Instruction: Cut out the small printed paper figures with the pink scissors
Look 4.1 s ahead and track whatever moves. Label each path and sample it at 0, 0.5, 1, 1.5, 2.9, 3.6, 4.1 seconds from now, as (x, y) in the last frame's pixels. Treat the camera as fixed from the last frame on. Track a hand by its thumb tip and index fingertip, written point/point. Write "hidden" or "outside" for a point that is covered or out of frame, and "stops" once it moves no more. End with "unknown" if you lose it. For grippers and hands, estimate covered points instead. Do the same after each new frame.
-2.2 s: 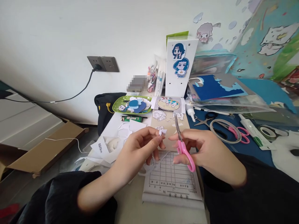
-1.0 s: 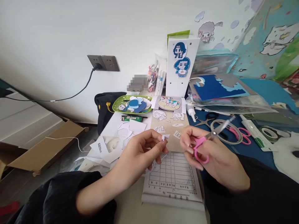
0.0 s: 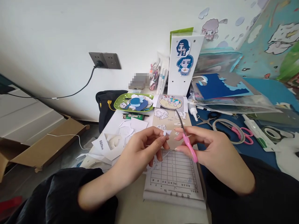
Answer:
pink-handled scissors: (186, 139) (202, 164) (201, 167) (204, 171) stops
small white paper cutout: (167, 133) (165, 133) (172, 143) (173, 146) stops
left hand: (168, 137)/(167, 143) (165, 137)/(165, 142) (172, 147)/(167, 159) (172, 151)/(166, 163) stops
right hand: (177, 150)/(175, 138) (189, 175)/(185, 172) (192, 178)/(182, 177) (198, 182)/(180, 180) (197, 179)/(182, 180) (197, 182)/(183, 182) (197, 181)/(183, 182)

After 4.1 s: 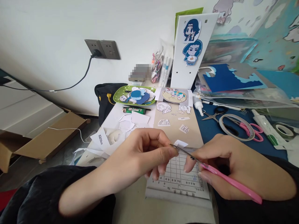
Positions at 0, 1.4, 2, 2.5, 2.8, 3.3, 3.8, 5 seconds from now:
pink-handled scissors: (211, 169) (209, 168) (205, 143) (219, 126) (219, 124) (210, 120) (206, 120) (196, 126)
small white paper cutout: (179, 144) (178, 143) (175, 145) hidden hidden hidden hidden (179, 131)
left hand: (178, 150)/(172, 161) (177, 149)/(171, 160) (174, 143)/(171, 152) (159, 148)/(165, 144) (144, 137)/(145, 135) (151, 134)/(150, 129) (140, 125)/(140, 115) (175, 129)/(180, 117)
right hand: (204, 180)/(188, 180) (202, 174)/(186, 177) (192, 152)/(189, 151) (204, 126)/(204, 129) (205, 124)/(202, 126) (198, 115)/(191, 114) (195, 117)/(188, 111) (181, 129)/(181, 126)

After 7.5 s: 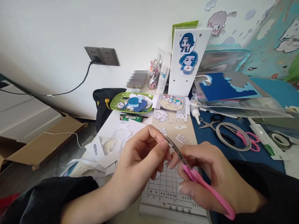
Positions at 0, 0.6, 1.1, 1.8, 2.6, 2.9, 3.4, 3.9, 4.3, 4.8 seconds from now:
pink-handled scissors: (194, 174) (193, 175) (193, 175) (194, 169) (199, 162) (199, 160) (187, 123) (186, 121) (187, 121) (182, 124)
small white paper cutout: (167, 141) (168, 143) (168, 143) (169, 145) (177, 147) (176, 145) hidden hidden hidden hidden
left hand: (167, 141)/(166, 151) (169, 143)/(165, 154) (168, 143)/(165, 153) (168, 143)/(164, 152) (177, 147)/(175, 157) (176, 147)/(174, 154) (162, 138)/(162, 141) (156, 135)/(162, 135) (160, 137)/(165, 137) (170, 145)/(175, 140)
right hand: (176, 193)/(174, 178) (175, 192)/(188, 188) (177, 187)/(188, 185) (177, 176)/(176, 171) (180, 151)/(182, 147) (180, 151)/(181, 145) (183, 123)/(179, 120) (183, 122)/(177, 118) (187, 122)/(180, 118) (184, 122)/(178, 119)

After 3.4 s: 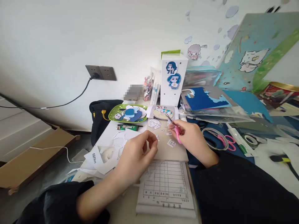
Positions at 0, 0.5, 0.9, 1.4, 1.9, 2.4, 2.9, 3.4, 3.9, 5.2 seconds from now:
pink-handled scissors: (176, 129) (175, 128) (177, 128) (173, 130) (171, 128) (171, 129) (169, 129) (181, 130) (175, 137) (180, 139)
small white printed paper strip: (170, 133) (170, 133) (170, 133) (170, 133) (170, 133) (170, 133) (170, 133) (170, 133) (169, 134) (167, 146)
left hand: (155, 142)/(155, 145) (150, 141)/(155, 141) (154, 143)/(158, 142) (162, 148)/(166, 144) (162, 148)/(165, 146) (160, 147)/(164, 145) (160, 147)/(163, 145) (158, 146)/(161, 144) (154, 142)/(158, 138) (157, 151)/(165, 151)
right hand: (173, 130)/(170, 127) (173, 129)/(168, 126) (177, 129)/(171, 125) (174, 129)/(169, 126) (173, 129)/(168, 126) (171, 130)/(167, 128) (170, 130)/(165, 128) (179, 132)/(176, 129) (178, 133)/(171, 134) (165, 147)/(171, 139)

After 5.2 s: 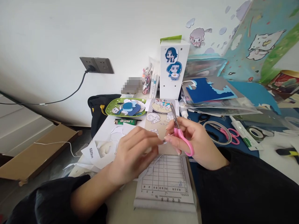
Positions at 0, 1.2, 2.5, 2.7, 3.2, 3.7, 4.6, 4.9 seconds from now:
pink-handled scissors: (180, 134) (177, 134) (175, 138) (177, 135) (179, 139) (175, 152) stops
small white printed paper strip: (164, 141) (162, 138) (165, 145) (166, 141) (164, 137) (153, 130) (155, 133) (154, 133)
left hand: (155, 146)/(163, 146) (162, 142)/(161, 151) (166, 148)/(163, 155) (168, 148)/(167, 155) (159, 136)/(158, 141) (151, 129)/(148, 138) (154, 133)/(151, 144) (154, 132)/(150, 142)
right hand: (163, 142)/(170, 134) (163, 141)/(168, 136) (163, 145)/(168, 145) (163, 142)/(171, 143) (164, 144)/(170, 146) (163, 169)/(162, 160) (166, 163)/(160, 161) (168, 162)/(159, 160)

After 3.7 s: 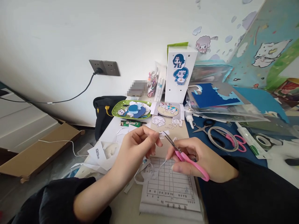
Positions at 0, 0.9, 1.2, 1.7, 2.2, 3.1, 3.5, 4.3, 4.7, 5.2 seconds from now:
pink-handled scissors: (183, 156) (185, 159) (184, 158) (165, 165) (143, 170) (152, 170) (163, 158) (195, 125) (189, 127) (190, 129)
small white printed paper strip: (161, 133) (163, 137) (162, 136) (148, 147) (122, 152) (131, 156) (132, 145) (178, 128) (174, 134) (168, 129)
left hand: (159, 132)/(156, 141) (163, 136)/(159, 147) (162, 136)/(158, 145) (146, 144)/(141, 154) (119, 152)/(115, 161) (129, 152)/(126, 161) (129, 145)/(129, 149) (178, 130)/(176, 137) (175, 135)/(175, 140) (169, 130)/(168, 134)
right hand: (171, 173)/(169, 163) (173, 167)/(167, 165) (175, 166)/(166, 163) (159, 176)/(153, 175) (128, 190)/(132, 186) (138, 180)/(134, 188) (150, 163)/(145, 169) (177, 126)/(180, 123) (174, 131)/(176, 128) (178, 131)/(179, 126)

